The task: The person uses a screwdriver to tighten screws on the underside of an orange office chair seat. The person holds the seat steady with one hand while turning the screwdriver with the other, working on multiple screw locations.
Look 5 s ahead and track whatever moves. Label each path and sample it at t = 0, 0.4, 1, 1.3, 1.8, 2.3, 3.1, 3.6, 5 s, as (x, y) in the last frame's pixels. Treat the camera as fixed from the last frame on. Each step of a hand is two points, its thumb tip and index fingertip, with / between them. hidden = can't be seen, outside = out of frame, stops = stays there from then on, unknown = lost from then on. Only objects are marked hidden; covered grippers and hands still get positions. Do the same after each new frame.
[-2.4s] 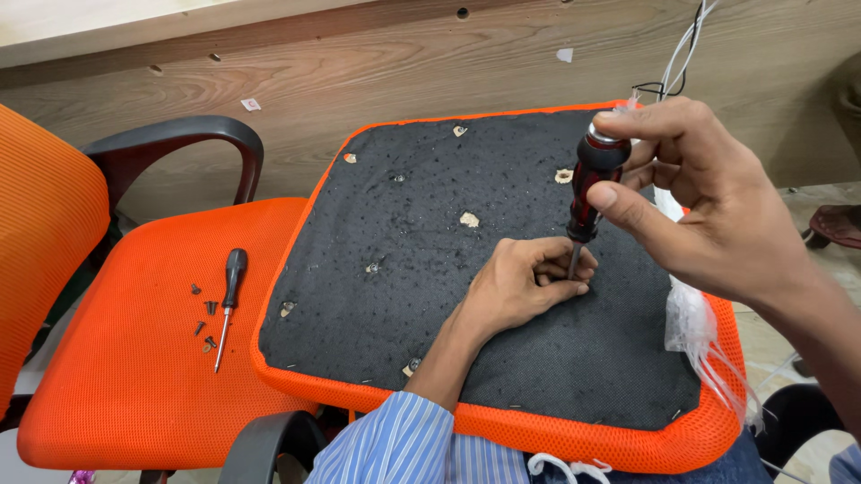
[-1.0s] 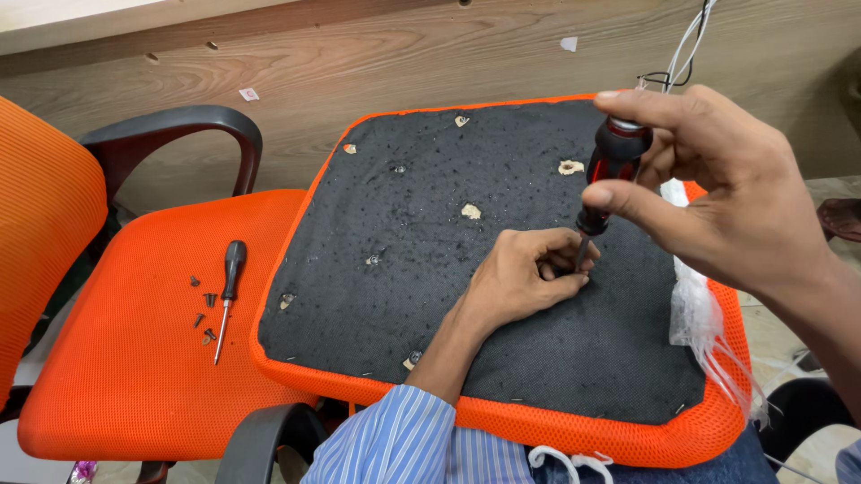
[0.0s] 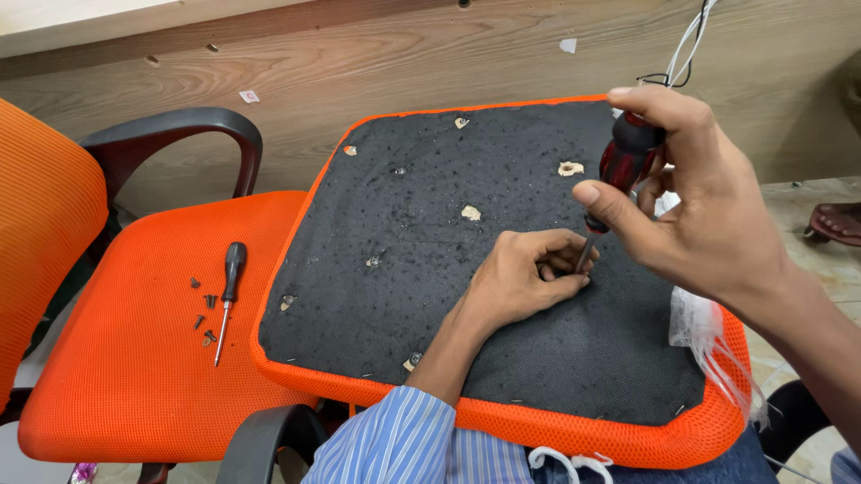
red and black screwdriver: (615, 187) (603, 185) (606, 185) (594, 181) (610, 175) (594, 175) (602, 176) stops
right hand: (586, 190)/(624, 92) (587, 199)/(616, 85) (588, 209)/(616, 98) (608, 190)/(609, 86) (608, 187)/(627, 75) (597, 194)/(638, 80) (605, 182)/(635, 83) (613, 183)/(627, 79) (592, 208)/(626, 81)

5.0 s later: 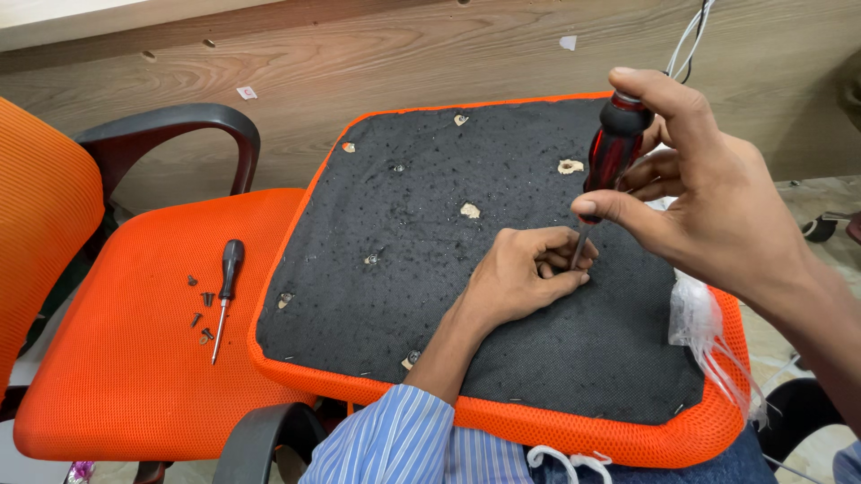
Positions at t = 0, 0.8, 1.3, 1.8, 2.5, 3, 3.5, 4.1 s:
right hand: (592, 208)/(626, 80) (614, 188)/(621, 80) (614, 183)/(627, 76) (604, 197)/(627, 87) (594, 199)/(618, 101) (620, 186)/(620, 88) (616, 186)/(622, 76) (620, 173)/(632, 70)

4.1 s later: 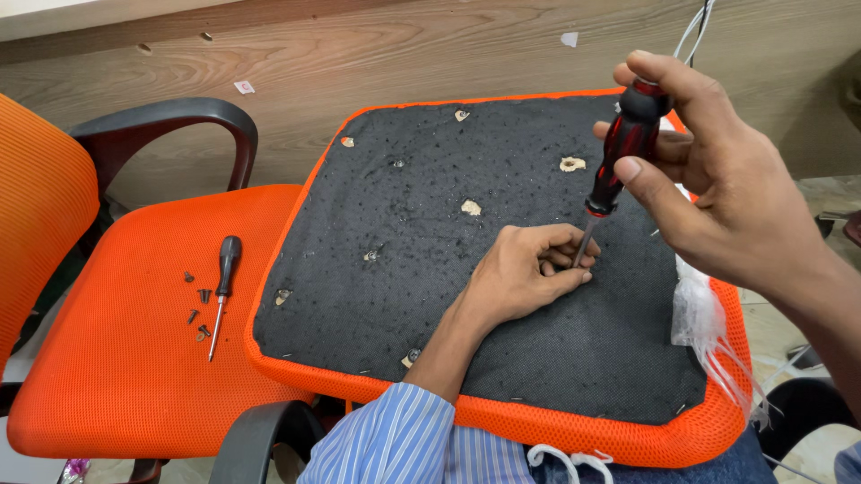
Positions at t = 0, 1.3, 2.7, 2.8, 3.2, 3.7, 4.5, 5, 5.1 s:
red and black screwdriver: (615, 167) (601, 174) (596, 180) (597, 181) (604, 175) (620, 178) (607, 177) (626, 177) (623, 170)
right hand: (627, 168)/(641, 63) (592, 197)/(623, 85) (619, 188)/(613, 93) (619, 183)/(617, 92) (616, 189)/(617, 85) (632, 176)/(641, 93) (606, 198)/(624, 81) (598, 195)/(657, 74) (608, 195)/(645, 69)

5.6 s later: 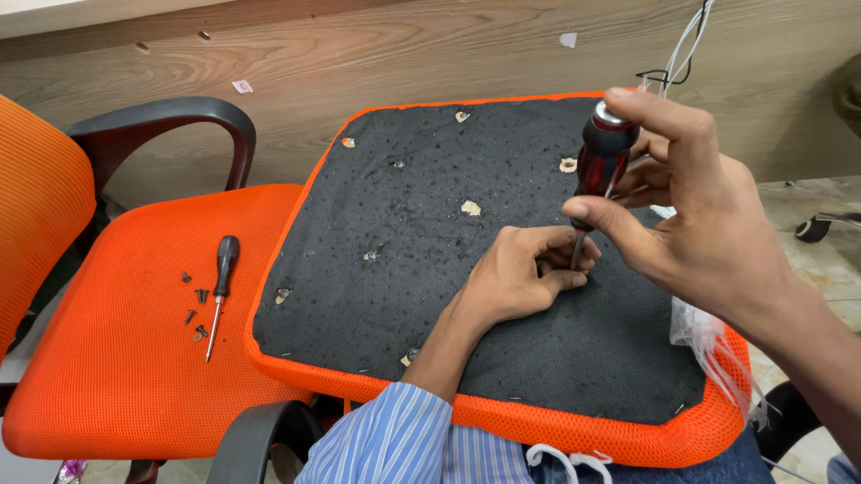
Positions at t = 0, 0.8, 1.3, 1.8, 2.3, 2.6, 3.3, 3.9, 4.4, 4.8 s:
red and black screwdriver: (593, 186) (600, 178) (612, 173) (617, 176) (614, 175) (611, 175) (626, 177) (609, 174) stops
right hand: (578, 207)/(621, 93) (623, 186)/(625, 94) (607, 190)/(633, 80) (603, 186)/(640, 71) (604, 187)/(633, 74) (626, 177)/(633, 77) (625, 168)/(675, 83) (609, 196)/(643, 84) (633, 172)/(635, 86) (613, 198)/(645, 79)

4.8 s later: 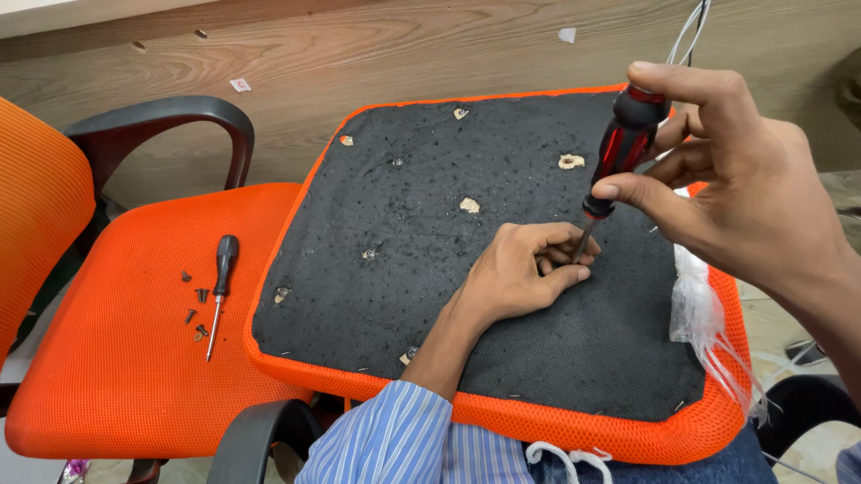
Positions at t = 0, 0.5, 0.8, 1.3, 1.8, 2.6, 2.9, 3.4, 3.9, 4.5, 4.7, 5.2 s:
right hand: (613, 193)/(645, 72) (617, 186)/(633, 84) (612, 199)/(627, 70) (623, 174)/(633, 81) (624, 160)/(657, 67) (620, 184)/(625, 84) (597, 212)/(624, 92) (639, 166)/(640, 79) (605, 193)/(633, 90) (607, 187)/(635, 83) (643, 155)/(652, 77) (641, 171)/(649, 88)

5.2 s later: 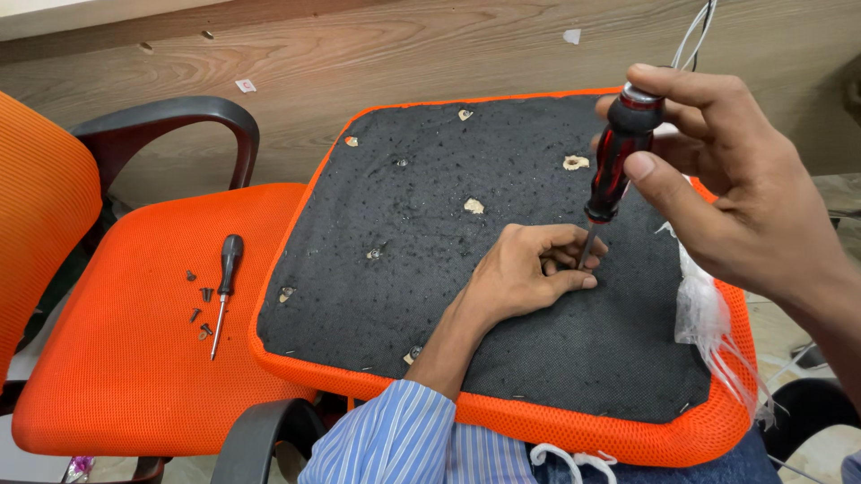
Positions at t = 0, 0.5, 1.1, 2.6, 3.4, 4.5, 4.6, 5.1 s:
right hand: (642, 173)/(650, 90) (635, 159)/(645, 76) (612, 196)/(625, 84) (624, 188)/(631, 71) (609, 189)/(632, 75) (609, 195)/(648, 63) (607, 197)/(652, 64) (597, 204)/(643, 85)

